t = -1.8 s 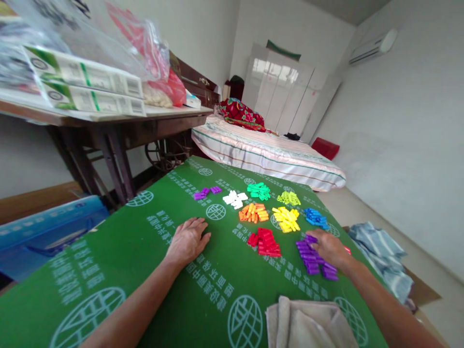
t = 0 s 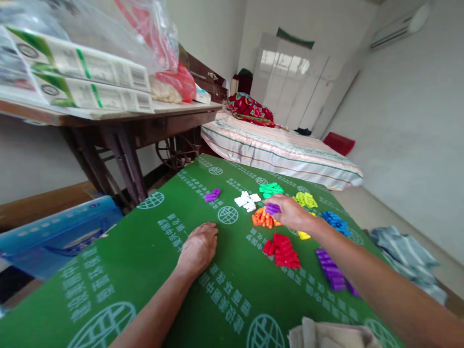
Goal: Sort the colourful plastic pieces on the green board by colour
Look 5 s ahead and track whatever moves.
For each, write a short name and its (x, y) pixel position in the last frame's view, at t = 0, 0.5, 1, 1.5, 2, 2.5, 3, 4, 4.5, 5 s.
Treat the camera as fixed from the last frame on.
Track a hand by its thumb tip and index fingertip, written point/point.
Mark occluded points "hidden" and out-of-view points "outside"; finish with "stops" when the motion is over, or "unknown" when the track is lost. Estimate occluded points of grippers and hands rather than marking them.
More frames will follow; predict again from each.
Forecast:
purple plastic piece: (273, 209) (368, 272) (360, 270) hidden hidden hidden hidden hidden hidden hidden
purple plastic piece: (216, 192) (216, 192) (216, 192) (216, 192) (213, 198) (214, 216) (289, 217) (346, 256) hidden hidden
purple plastic piece: (210, 197) (210, 197) (210, 197) (210, 197) (210, 197) (211, 218) (223, 217) (223, 217) (223, 217) hidden
left hand: (216, 237)/(220, 234) (218, 234)/(218, 230) (217, 235)/(219, 231) (215, 239)/(219, 236) (210, 242)/(217, 234) (208, 236)/(211, 226) (218, 236)/(215, 221) (220, 235)/(215, 224) (215, 235)/(214, 222) (201, 238)/(208, 221)
right hand: (274, 215)/(263, 208) (371, 281)/(345, 264) (359, 277)/(341, 261) (283, 240)/(274, 235) (217, 202)/(205, 196) (220, 220)/(212, 220) (292, 226)/(283, 216) (359, 261)/(344, 261) (328, 249)/(313, 239) (223, 228)/(212, 225)

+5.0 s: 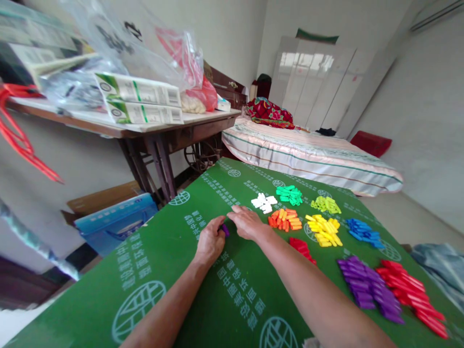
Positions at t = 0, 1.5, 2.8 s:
left hand: (219, 232)/(226, 218) (233, 229)/(230, 223) (334, 325)/(318, 297)
right hand: (239, 225)/(229, 222) (369, 277)/(357, 268) (327, 329)/(311, 316)

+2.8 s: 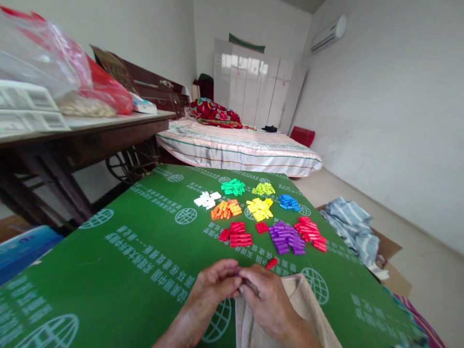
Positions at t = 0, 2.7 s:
right hand: (245, 287)/(233, 283) (240, 234)/(242, 223)

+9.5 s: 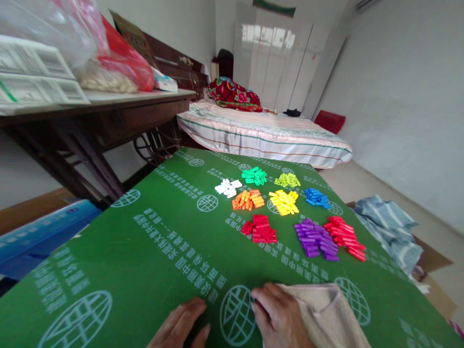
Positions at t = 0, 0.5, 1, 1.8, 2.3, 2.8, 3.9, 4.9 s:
dark red plastic pieces: (261, 230) (261, 230) (261, 230) (264, 227) (263, 222) (250, 211) (233, 222) (220, 223)
bright red plastic pieces: (344, 237) (344, 237) (344, 237) (338, 229) (311, 232) (278, 220) (269, 214) (269, 214)
pile of purple plastic pieces: (316, 240) (316, 240) (316, 240) (316, 240) (295, 240) (273, 234) (267, 243) (236, 228)
right hand: (259, 302)/(250, 304) (303, 276)/(297, 256) (353, 228)/(354, 221) (338, 227)/(337, 221) (310, 222)/(313, 216) (280, 211)/(280, 206) (300, 261)/(293, 241) (248, 240)/(242, 218)

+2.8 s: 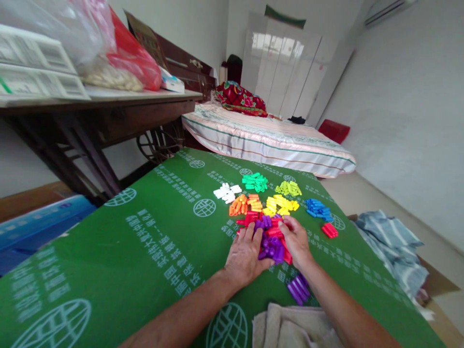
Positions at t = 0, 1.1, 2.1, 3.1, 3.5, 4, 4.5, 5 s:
dark red plastic pieces: (249, 221) (230, 233) (216, 234) (216, 234) hidden hidden hidden hidden
bright red plastic pieces: (278, 232) (269, 226) (269, 226) (269, 226) hidden hidden hidden hidden
pile of purple plastic pieces: (272, 246) (265, 257) (232, 237) (238, 255) hidden hidden hidden hidden
white plastic pieces: (227, 192) (227, 192) (232, 188) (254, 227) (257, 242) stops
orange plastic pieces: (244, 205) (244, 205) (244, 205) (260, 214) (269, 234) (269, 234) (269, 234) hidden
yellow plastic pieces: (281, 205) (281, 205) (281, 205) (271, 207) (249, 206) (251, 225) stops
left hand: (271, 264)/(261, 230) (264, 279)/(262, 242) (239, 191)/(226, 187) (249, 232)/(257, 232) (252, 225)/(256, 228) (250, 226)/(249, 221) (222, 224)/(230, 224) (230, 209)/(230, 206)
right hand: (280, 222)/(281, 216) (299, 280)/(293, 256) (245, 252)/(240, 227) (265, 200)/(272, 197) (251, 218)/(247, 208) (291, 234)/(288, 228) (279, 237)/(272, 234) (304, 196)/(311, 199)

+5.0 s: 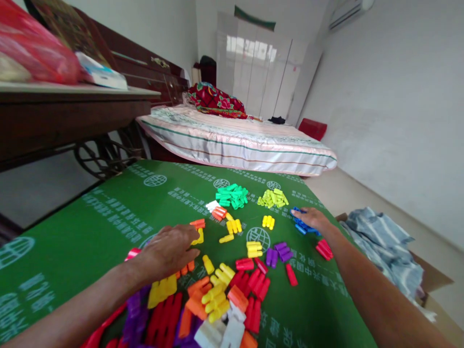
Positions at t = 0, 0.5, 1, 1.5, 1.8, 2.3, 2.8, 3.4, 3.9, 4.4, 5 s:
blue plastic pieces: (304, 222) (245, 245) (199, 282) (206, 294) stops
green plastic pieces: (232, 196) (232, 196) (232, 196) (237, 201) (239, 213) (239, 270) (195, 300) (195, 300) (195, 300) (215, 302) (202, 339)
lime plastic pieces: (273, 198) (273, 198) (273, 198) (272, 202) (264, 209) (254, 242) (200, 253) hidden hidden hidden hidden
red three-prong plastic piece: (325, 249) (325, 249) (325, 249) (325, 249) (325, 249) (325, 249) (325, 249) (325, 249) (325, 249) (324, 253) (257, 248)
left hand: (194, 248)/(197, 241) (221, 230)/(222, 222) (225, 209)/(223, 201) (248, 195)/(241, 185) (249, 214)/(247, 202) (233, 262)/(238, 247) (190, 253)/(189, 256) (187, 288)/(193, 276) (193, 245)/(199, 241) (234, 286)/(236, 263) (206, 309)/(223, 282)
right hand: (293, 209)/(301, 210) (241, 249)/(248, 240) (206, 269)/(199, 256) (268, 189)/(277, 190) (256, 199)/(264, 198) (232, 220)/(239, 219) (184, 270)/(193, 252) (232, 199)/(239, 195) (198, 255)/(206, 248) (307, 234)/(314, 230) (257, 255)/(256, 250)

